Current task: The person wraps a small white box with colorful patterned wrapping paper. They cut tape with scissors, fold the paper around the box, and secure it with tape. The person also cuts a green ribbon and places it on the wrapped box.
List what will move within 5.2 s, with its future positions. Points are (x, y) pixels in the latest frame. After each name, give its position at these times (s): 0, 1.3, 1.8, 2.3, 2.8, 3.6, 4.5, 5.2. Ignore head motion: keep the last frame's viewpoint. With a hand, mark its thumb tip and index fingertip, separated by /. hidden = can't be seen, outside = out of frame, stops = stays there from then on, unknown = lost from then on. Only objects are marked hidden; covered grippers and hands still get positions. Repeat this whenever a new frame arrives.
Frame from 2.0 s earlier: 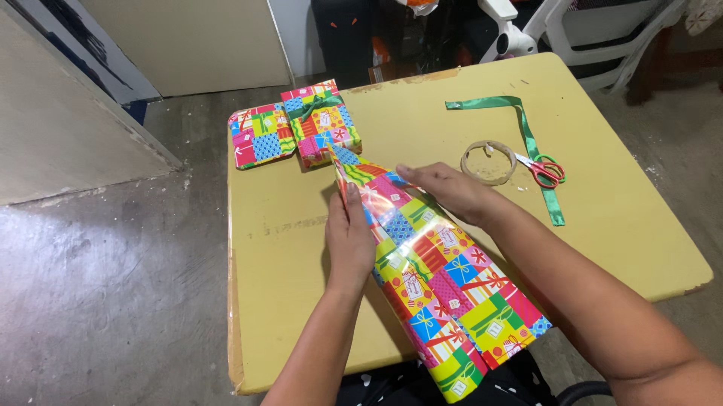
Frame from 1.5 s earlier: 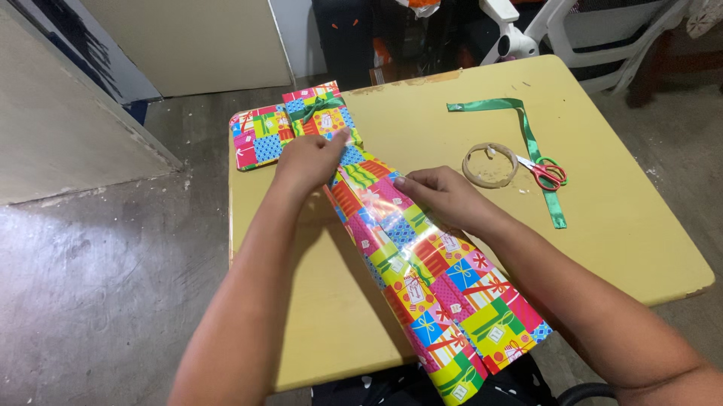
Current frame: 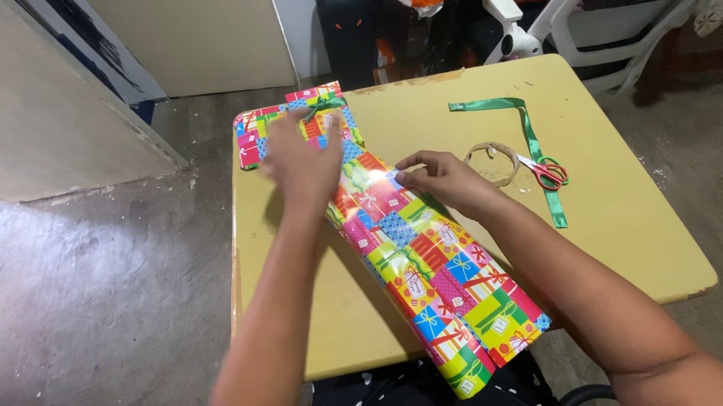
box partly wrapped in colorful patterned paper: (429, 271) (436, 269) (439, 265) (439, 261) (435, 272) (448, 275) (442, 272) (477, 269)
left hand: (334, 121)/(303, 114) (354, 203)/(358, 225) (359, 202)/(367, 211) (354, 202)/(340, 217) (390, 243)/(372, 222) (357, 226)/(372, 231) (345, 230)/(332, 223) (382, 272)/(370, 267)
right hand: (401, 179)/(396, 176) (392, 184)/(386, 188) (381, 190)/(370, 190) (379, 190)/(386, 192) (394, 221)/(388, 210) (392, 198)/(384, 197) (382, 201)/(382, 191) (457, 313)/(431, 203)

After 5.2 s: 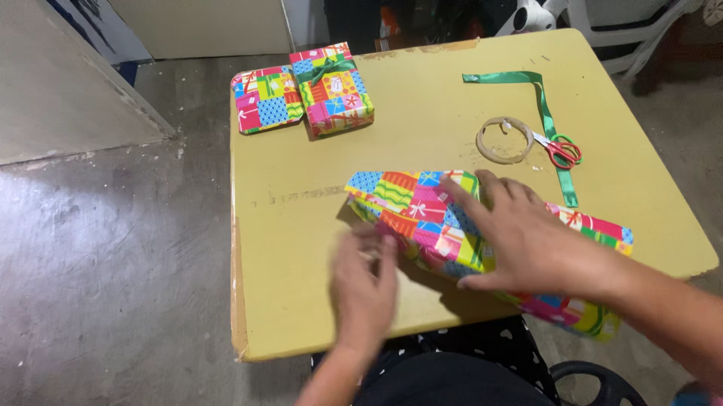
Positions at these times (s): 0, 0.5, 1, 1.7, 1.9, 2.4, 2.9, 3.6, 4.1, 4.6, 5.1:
box partly wrapped in colorful patterned paper: (488, 242) (443, 207) (434, 191) (441, 187) (439, 186) (441, 180) (435, 178) stops
left hand: (390, 243)/(377, 238) (355, 338)/(347, 242) (371, 226)/(377, 227) (439, 301)/(447, 290) (474, 307)/(461, 304) (435, 279)/(431, 274) (406, 235)/(396, 216) (428, 281)/(424, 273) (457, 282)/(461, 288) (463, 300)/(463, 288) (450, 286)/(433, 293)
right hand: (464, 286)/(444, 174) (445, 247)/(352, 220) (506, 223)/(496, 179) (506, 257)/(477, 246) (489, 264)/(474, 250) (513, 246)/(489, 241) (480, 233)/(487, 203) (489, 267)/(492, 241) (509, 268)/(477, 269) (494, 282)/(472, 275) (484, 272)/(485, 262)

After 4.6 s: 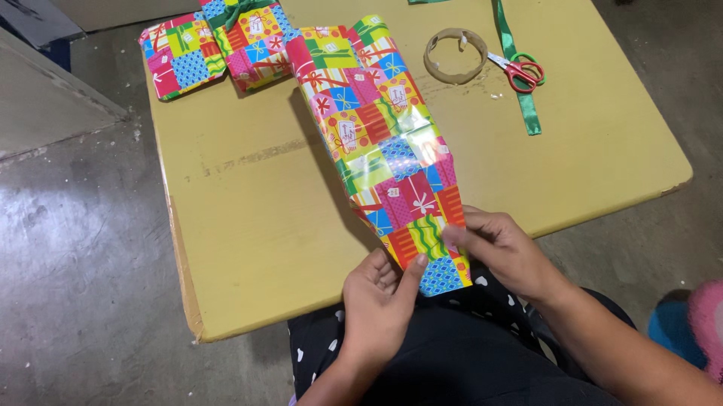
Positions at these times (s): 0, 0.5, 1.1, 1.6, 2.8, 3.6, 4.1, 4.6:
left hand: (417, 261)/(418, 247) (403, 248)/(387, 257) (386, 202)/(354, 163) (387, 201)/(354, 163) (386, 203)/(350, 165) (422, 282)/(398, 233) (389, 261)/(382, 250) (408, 270)/(319, 223)
right hand: (449, 237)/(428, 232) (437, 228)/(439, 218) (414, 194)/(414, 138) (420, 196)/(418, 141) (428, 265)/(416, 245) (441, 279)/(424, 254) (417, 232)/(423, 214) (412, 232)/(414, 202)

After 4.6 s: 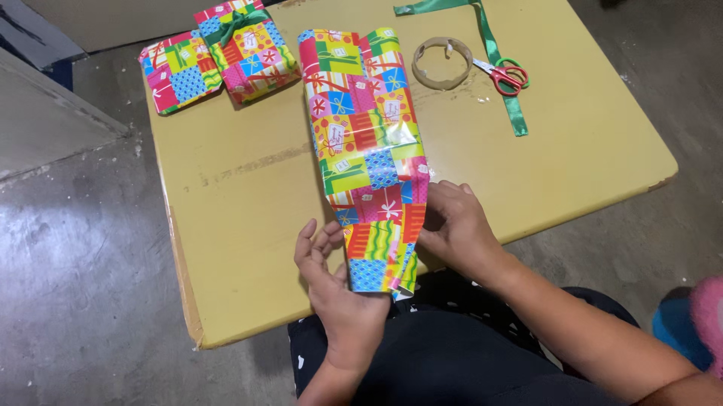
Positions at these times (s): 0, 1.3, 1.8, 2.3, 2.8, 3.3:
left hand: (400, 268)/(312, 225) (372, 247)/(377, 242) (382, 243)/(369, 238) (370, 223)/(324, 218) (381, 214)/(352, 157) (382, 209)/(355, 152)
right hand: (404, 231)/(406, 202) (407, 233)/(398, 212) (400, 219)/(410, 213) (402, 210)/(422, 206) (397, 204)/(414, 134) (431, 209)/(433, 188)

